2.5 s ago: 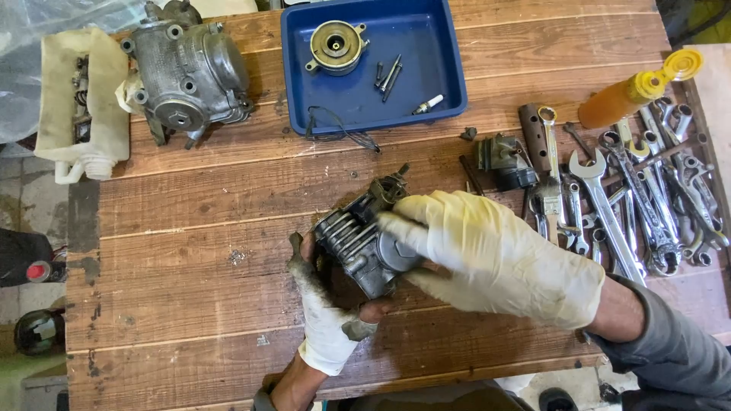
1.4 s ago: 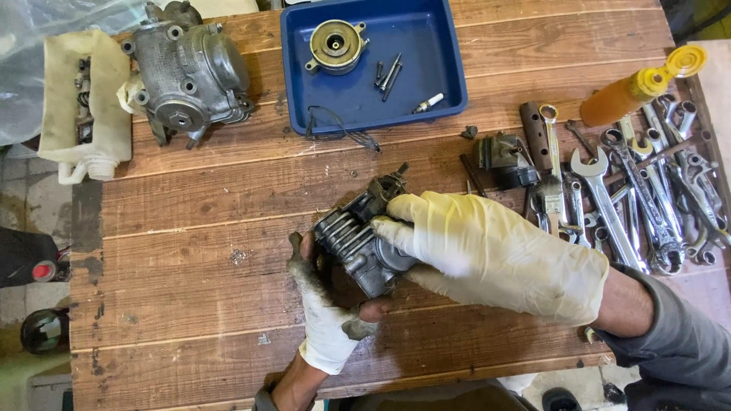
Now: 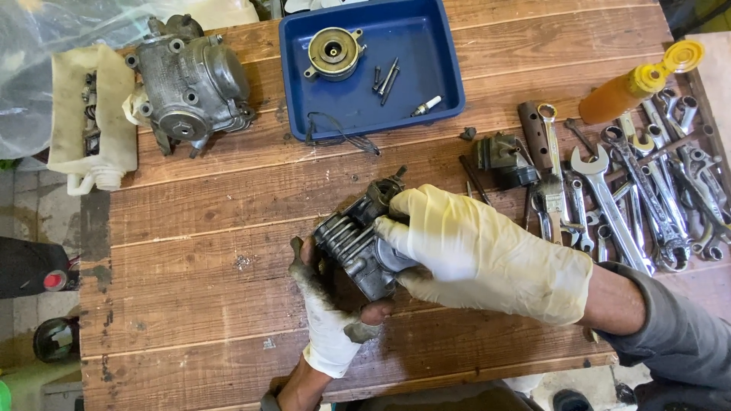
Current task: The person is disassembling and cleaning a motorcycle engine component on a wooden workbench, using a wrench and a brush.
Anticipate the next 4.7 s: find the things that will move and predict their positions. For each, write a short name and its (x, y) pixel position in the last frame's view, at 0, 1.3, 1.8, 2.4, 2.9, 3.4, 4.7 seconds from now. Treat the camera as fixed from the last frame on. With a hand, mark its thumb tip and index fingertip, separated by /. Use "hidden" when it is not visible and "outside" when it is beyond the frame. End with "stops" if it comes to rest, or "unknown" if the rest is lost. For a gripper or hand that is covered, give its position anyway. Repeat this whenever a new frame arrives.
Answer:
left hand: (384, 309)/(308, 240) (385, 311)/(311, 239) (383, 309)/(309, 237) (384, 310)/(311, 238) (385, 310)/(311, 237) (384, 310)/(309, 238) (382, 308)/(295, 261)
right hand: (405, 274)/(384, 224) (405, 273)/(377, 230) (403, 277)/(380, 221) (405, 288)/(374, 213) (411, 285)/(376, 216) (411, 256)/(376, 234) (392, 285)/(412, 238)

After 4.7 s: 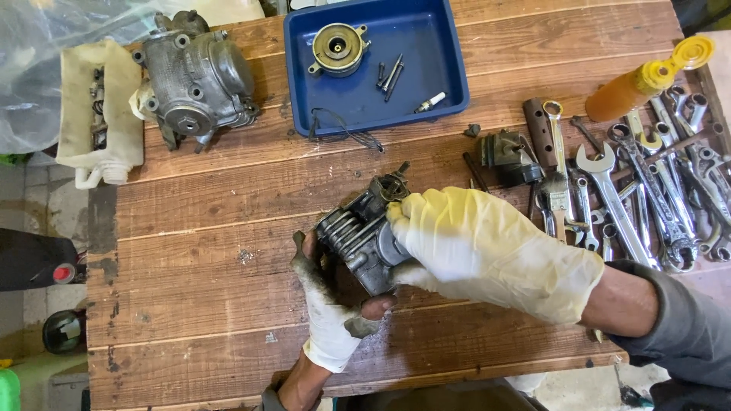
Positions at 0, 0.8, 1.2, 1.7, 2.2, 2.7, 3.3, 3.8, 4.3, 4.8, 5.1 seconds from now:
finned metal cylinder head: (362, 236) (363, 237) (362, 239) (369, 245) (374, 238) (386, 232) (381, 236) (380, 234) (391, 229) stops
round silver hex cap: (395, 244) (396, 247) (397, 245) (394, 248) (404, 241) (418, 233) (410, 241) stops
large silver combination wrench: (626, 227) (626, 227) (626, 227) (626, 227) (626, 227) (626, 227) (626, 227) (626, 227) (627, 214) (658, 205) (582, 245)
left hand: (383, 302)/(298, 254) (386, 307)/(298, 237) (389, 303)/(298, 237) (399, 313)/(345, 221) (414, 299)/(361, 217) (418, 280)/(370, 216) (402, 272)/(371, 225) (367, 242)/(326, 214) (412, 277)/(361, 221) (417, 279)/(367, 228) (410, 278)/(363, 225)
right hand: (394, 280)/(414, 234) (401, 275)/(384, 213) (391, 279)/(404, 206) (395, 284)/(397, 216) (412, 268)/(385, 212) (395, 265)/(423, 204) (413, 262)/(395, 212) (403, 265)/(402, 203) (621, 230)/(629, 211) (668, 254)/(664, 232) (601, 267)/(591, 277)

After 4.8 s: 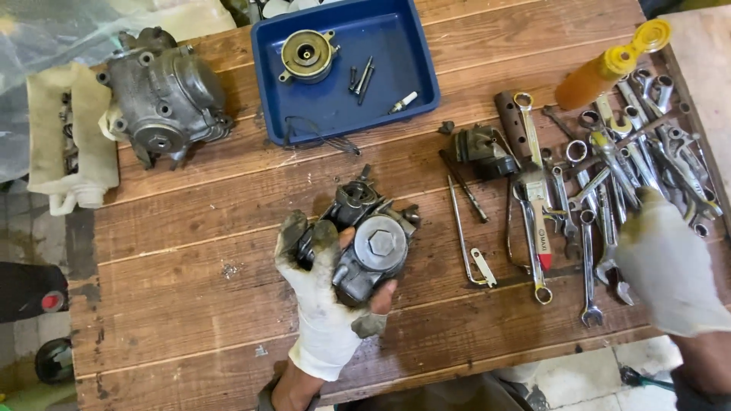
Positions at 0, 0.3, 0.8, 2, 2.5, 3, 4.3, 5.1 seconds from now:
finned metal cylinder head: (360, 237) (361, 239) (356, 240) (355, 235) (359, 228) (358, 222) (363, 211) (372, 223)
large silver combination wrench: (626, 188) (555, 233) (447, 210) (444, 234) (448, 245) (462, 261) (470, 282) (468, 268)
left hand: (393, 281)/(337, 234) (384, 280)/(331, 232) (384, 276)/(327, 229) (386, 282)/(351, 231) (387, 277)/(342, 211) (382, 277)/(339, 204) (388, 268)/(333, 180) (385, 279)/(338, 207)
right hand: (638, 235)/(634, 214) (574, 253)/(565, 264) (469, 209)/(459, 206) (466, 234)/(461, 227) (464, 256)/(482, 258) (493, 266)/(449, 253) (489, 273)/(464, 270) (506, 279)/(459, 248)

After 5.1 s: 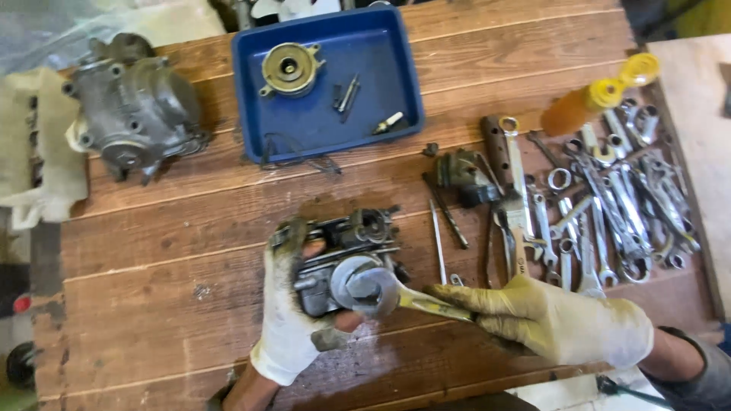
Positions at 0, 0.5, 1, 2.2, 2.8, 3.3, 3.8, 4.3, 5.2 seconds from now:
finned metal cylinder head: (346, 260) (337, 262) (339, 262) (362, 287) (378, 263) (382, 265) (380, 263) (365, 253) (367, 202)
round silver hex cap: (360, 283) (350, 283) (351, 284) (395, 313) (422, 254) (426, 257) (424, 255) (393, 217) (353, 157)
large silver combination wrench: (443, 308) (552, 224) (578, 234) (587, 242) stops
left hand: (356, 322)/(312, 242) (360, 319)/(294, 235) (360, 321)/(298, 237) (370, 351)/(274, 322) (328, 274)/(317, 249) (345, 256)/(340, 211) (365, 256)/(365, 211) (335, 264)/(320, 217) (324, 207)/(290, 160)
right hand: (480, 323)/(436, 287) (559, 265)/(570, 232) (573, 253)/(606, 215) (398, 331)/(413, 266) (441, 277)/(428, 217) (385, 341)/(456, 233) (365, 324)/(449, 230) (385, 307)/(406, 193) (398, 182)/(365, 138)

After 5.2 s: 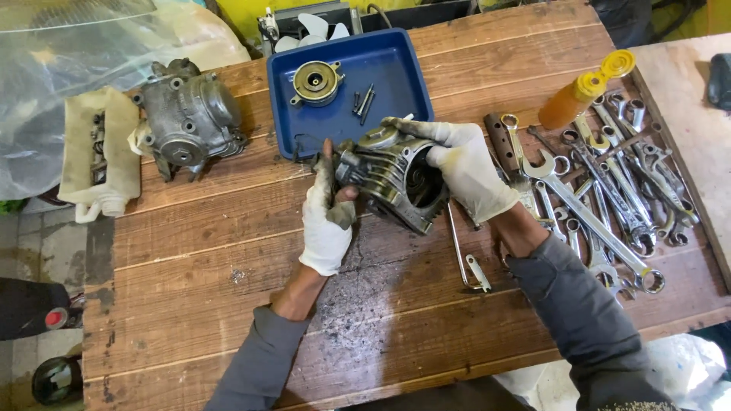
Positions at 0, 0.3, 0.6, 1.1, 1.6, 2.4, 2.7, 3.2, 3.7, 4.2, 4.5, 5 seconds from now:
finned metal cylinder head: (391, 177) (387, 205) (388, 206) (382, 190) stops
left hand: (352, 188)/(324, 143) (359, 194)/(325, 153) (361, 176)/(357, 162) (361, 193)/(348, 156) (369, 182)/(355, 144) (369, 183)/(360, 139) (364, 192)/(351, 151) (365, 202)/(349, 153) (369, 206)/(349, 157) (366, 208)/(348, 159) (367, 202)/(352, 156) (365, 183)/(357, 150)
right hand: (418, 156)/(389, 119) (405, 184)/(380, 160) (413, 179)/(398, 157) (396, 185)/(387, 170) (396, 194)/(391, 174) (403, 188)/(397, 178) (410, 186)/(404, 171) (421, 192)/(409, 171) (407, 179)/(403, 179) (406, 183)/(397, 172) (406, 187)/(398, 174) (406, 181)/(403, 183)

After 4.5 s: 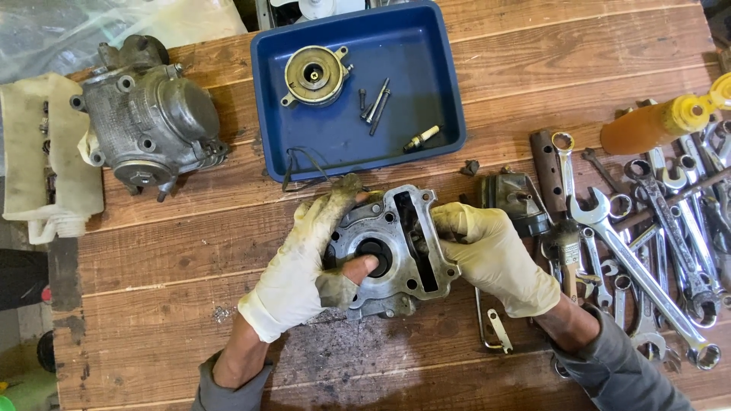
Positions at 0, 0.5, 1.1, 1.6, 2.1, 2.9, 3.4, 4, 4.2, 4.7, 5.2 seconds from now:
finned metal cylinder head: (386, 251) (387, 251) (386, 252) (387, 251) (388, 251) (386, 254) (385, 270) stops
left hand: (370, 263)/(353, 201) (368, 248)/(361, 199) (370, 277)/(349, 200) (369, 259)/(363, 199) (371, 249)/(352, 193) (370, 256)/(353, 194) (383, 263)/(386, 201) (378, 263)/(384, 204) (382, 263)/(390, 208) (383, 264)/(390, 214) (380, 264)/(384, 204)
right hand: (420, 242)/(412, 225) (420, 233)/(416, 230) (419, 243)/(412, 234) (426, 236)/(417, 231) (423, 236)/(415, 231) (429, 240)/(438, 253) (438, 270)/(439, 274) (436, 267)/(434, 272) (436, 264)/(449, 279) (432, 263)/(441, 267) (431, 258)/(445, 272)

